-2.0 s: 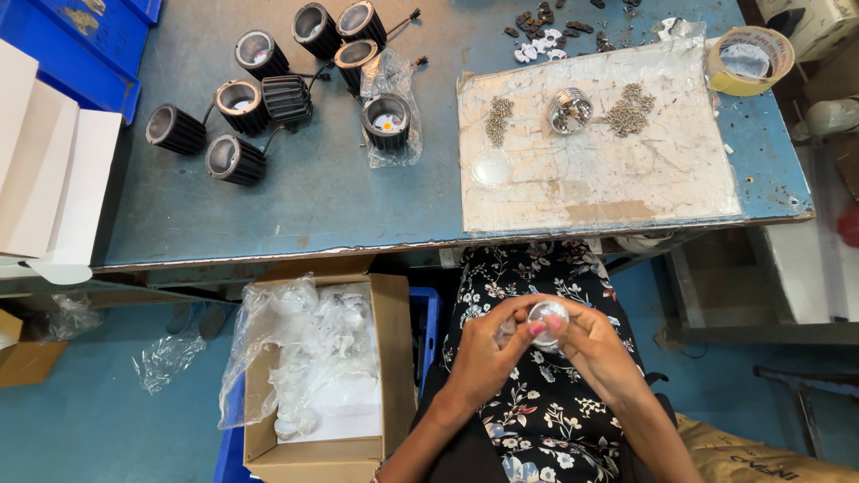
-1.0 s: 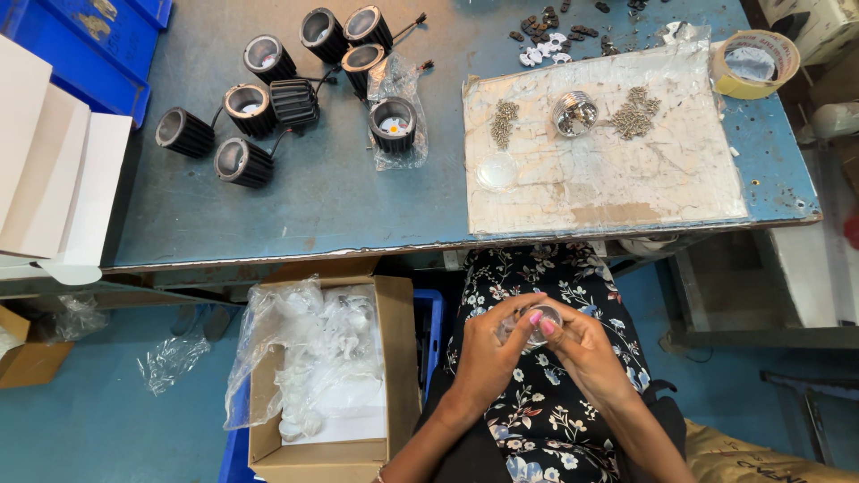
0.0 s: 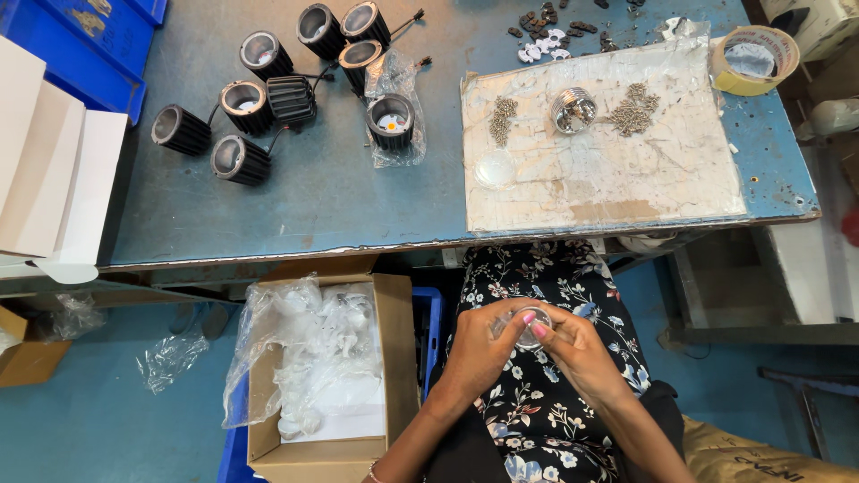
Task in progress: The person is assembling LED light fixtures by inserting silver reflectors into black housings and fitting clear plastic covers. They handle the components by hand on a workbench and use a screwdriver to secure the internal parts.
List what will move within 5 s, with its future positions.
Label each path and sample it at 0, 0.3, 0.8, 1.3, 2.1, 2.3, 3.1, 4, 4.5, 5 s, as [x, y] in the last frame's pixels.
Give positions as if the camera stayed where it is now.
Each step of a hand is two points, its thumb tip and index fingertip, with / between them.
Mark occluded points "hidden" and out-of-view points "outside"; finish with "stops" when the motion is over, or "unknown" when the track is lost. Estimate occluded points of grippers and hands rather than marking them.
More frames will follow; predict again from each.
silver reflector with clear cover: [529, 327] [531, 322] [533, 333] [533, 309] [586, 275] [580, 273] [656, 270] [590, 276] [559, 297] [565, 298]
black ribbed LED housing: [239, 160] [239, 160] [239, 160] [239, 160] [239, 160] [228, 160] [543, 224] [556, 225] stops
crumpled clear plastic wad: [498, 326] [499, 326] [507, 332] [510, 314] [221, 192] [267, 199] [505, 238] [519, 234] stops
left hand: [529, 313]/[536, 302] [526, 309]/[532, 297] [538, 319]/[546, 309] [519, 302]/[537, 278] [255, 177]/[211, 176] [262, 162]/[200, 157] [542, 257]/[532, 189] [549, 252]/[549, 190] stops
right hand: [534, 326]/[515, 309] [540, 317]/[515, 306] [538, 330]/[518, 319] [557, 308]/[522, 297] [614, 280]/[601, 258] [600, 288]/[586, 250] [653, 300]/[660, 246] [570, 297]/[582, 216] [544, 311]/[568, 225] [554, 312]/[559, 221]

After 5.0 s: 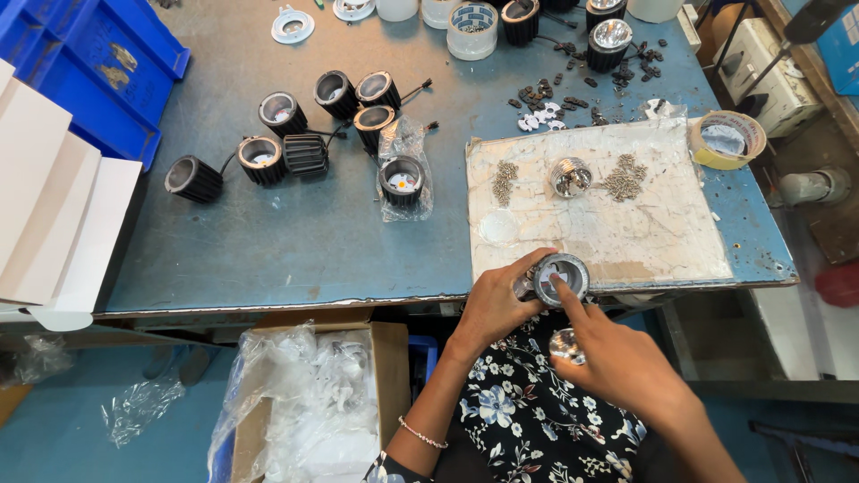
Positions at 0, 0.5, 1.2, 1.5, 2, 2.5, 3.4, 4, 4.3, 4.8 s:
silver reflector with clear cover: [566, 347] [597, 291] [587, 343] [574, 349] [570, 345] [588, 343] [564, 281] stops
right hand: [556, 361]/[560, 273] [584, 319]/[594, 257] [578, 367]/[575, 276] [564, 366]/[562, 270] [565, 365]/[562, 271] [584, 358]/[560, 280] [560, 310]/[565, 257] [562, 310]/[570, 259] [550, 298]/[586, 270] [546, 297]/[582, 262]

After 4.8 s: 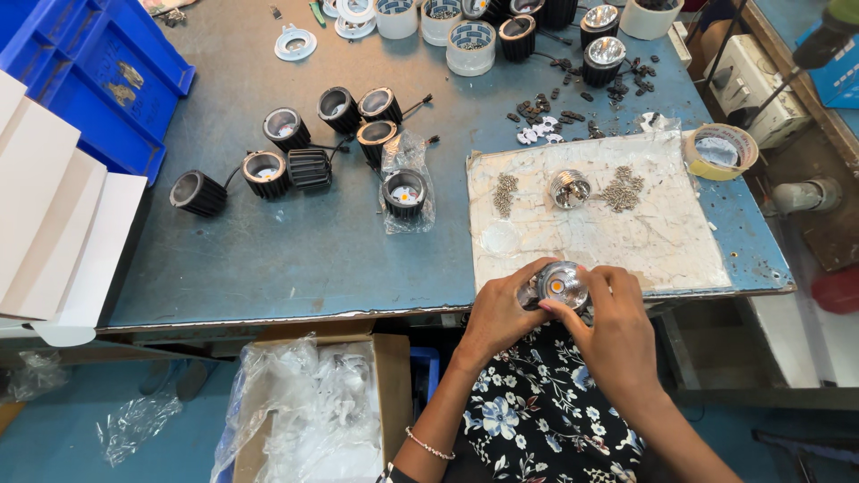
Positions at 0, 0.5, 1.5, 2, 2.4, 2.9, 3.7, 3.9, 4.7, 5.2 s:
silver reflector with clear cover: [562, 286] [562, 285] [555, 271] [565, 276] [597, 97] [545, 39] [556, 49] stops
black ribbed LED housing: [561, 288] [560, 288] [552, 275] [565, 283] [587, 106] [545, 52] [556, 68] stops
clear round cover: hidden hidden hidden hidden hidden hidden [514, 240] [519, 242] [563, 348] [542, 358]
small clear plastic sleeve: hidden hidden hidden hidden hidden hidden [514, 238] [518, 240] [561, 336] [539, 345]
crumpled clear plastic wad: [528, 295] [528, 294] [527, 294] [525, 293] [436, 262] [456, 278] [453, 281] [450, 277] [484, 385] [483, 382]
left hand: [559, 313]/[555, 259] [559, 313]/[555, 257] [563, 309]/[553, 256] [554, 305]/[540, 250] [446, 240]/[454, 229] [476, 258]/[455, 280] [454, 257]/[456, 261] [454, 258]/[455, 255] [538, 373]/[542, 367] [527, 373]/[524, 376]
right hand: [546, 307]/[581, 272] [550, 307]/[581, 271] [564, 309]/[566, 263] [547, 306]/[563, 246] [567, 147]/[593, 88] [531, 70]/[555, 27] [494, 249]/[510, 223] [515, 240]/[519, 227] [583, 354]/[577, 362] [549, 363]/[533, 349]

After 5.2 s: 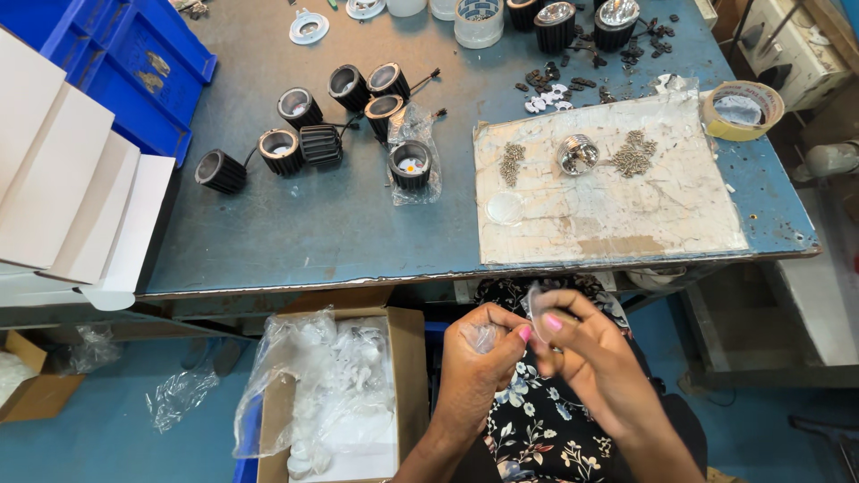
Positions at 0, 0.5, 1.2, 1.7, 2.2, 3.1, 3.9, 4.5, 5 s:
clear round cover: [541, 315] [524, 325] [526, 334] [537, 347] [535, 347] [523, 356] [517, 371] [517, 365] [508, 308]
small clear plastic sleeve: [538, 303] [512, 310] [517, 323] [527, 334] [525, 334] [518, 354] [512, 372] [514, 366] [507, 303]
crumpled clear plastic wad: [483, 337] [482, 338] [484, 348] [488, 354] [492, 357] [469, 338] [478, 342] [481, 340] [480, 334]
left hand: [525, 328]/[522, 331] [525, 324]/[523, 324] [530, 331]/[523, 338] [538, 340]/[527, 348] [541, 345]/[530, 356] [512, 356]/[501, 358] [502, 376]/[504, 370] [505, 368]/[503, 365] [520, 321]/[517, 323]
right hand: [547, 319]/[533, 308] [553, 330]/[533, 321] [546, 330]/[530, 330] [553, 343]/[538, 342] [551, 340]/[538, 348] [525, 363]/[518, 318] [521, 380]/[506, 340] [526, 361]/[518, 326] [526, 330]/[511, 317]

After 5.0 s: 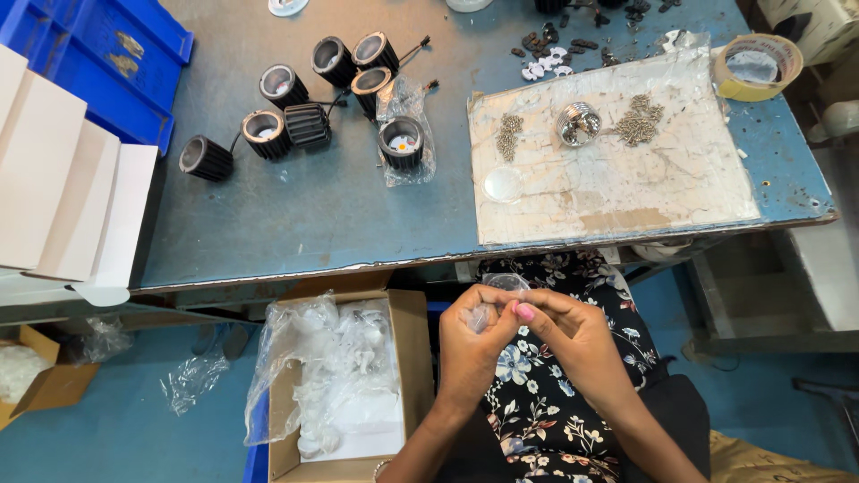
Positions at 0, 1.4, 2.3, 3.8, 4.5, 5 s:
clear round cover: [506, 290] [562, 291] [594, 270] hidden [585, 264] [572, 281]
silver reflector: [578, 125] [578, 125] [578, 125] [605, 226] [583, 268] [573, 284]
small clear plastic sleeve: [505, 284] [543, 301] [573, 290] hidden hidden [572, 245]
crumpled clear plastic wad: [478, 318] [495, 322] [505, 290] [559, 211] [539, 287] [522, 290]
left hand: [518, 303]/[516, 305] [496, 289]/[506, 291] [531, 268]/[547, 270] [589, 209]/[577, 232] [564, 254]/[579, 240] [566, 283]/[565, 249]
right hand: [526, 312]/[509, 299] [591, 290]/[572, 297] [631, 279]/[617, 275] [702, 226]/[712, 219] [611, 302]/[600, 282] [591, 287]/[573, 250]

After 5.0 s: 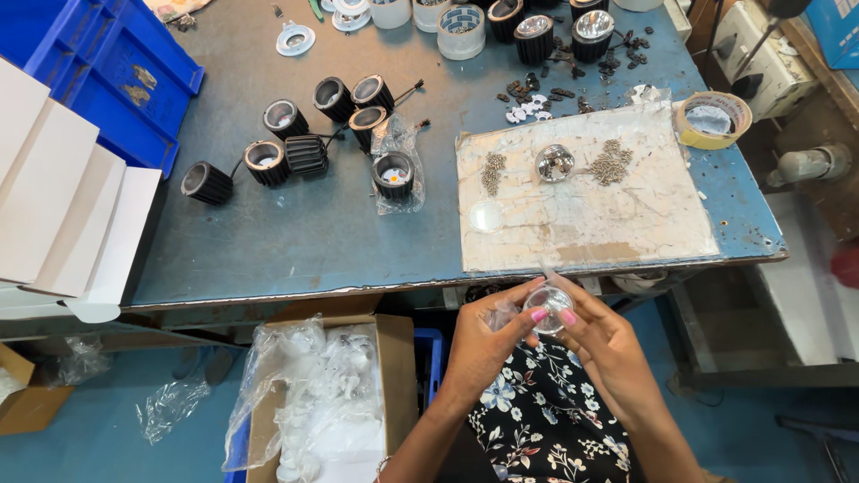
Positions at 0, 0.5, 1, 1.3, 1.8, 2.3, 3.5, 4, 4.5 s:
clear round cover: [548, 309] [539, 311] [537, 311] [541, 330] [540, 325] [535, 316] [550, 358] [550, 334] [549, 348]
silver reflector: [548, 311] [538, 313] [536, 313] [540, 332] [539, 326] [534, 317] [548, 361] [549, 335] [549, 350]
small clear plastic sleeve: [549, 275] [567, 280] [567, 281] [581, 303] [582, 303] [577, 311] hidden hidden hidden
crumpled clear plastic wad: [501, 315] [491, 319] [506, 329] [506, 331] [488, 329] [486, 333] [513, 356] [516, 359] [512, 351]
left hand: [541, 310]/[542, 279] [522, 301]/[531, 286] [540, 318]/[536, 282] [540, 326]/[553, 306] [522, 320]/[530, 303] [518, 319]/[510, 294] [543, 362]/[558, 332] [551, 352]/[536, 305] [547, 351]/[555, 325]
right hand: [564, 314]/[550, 280] [556, 317]/[538, 299] [552, 319]/[537, 301] [557, 333]/[536, 310] [550, 322]/[532, 305] [548, 314]/[528, 298] [558, 362]/[531, 343] [558, 339]/[537, 321] [557, 352]/[531, 337]

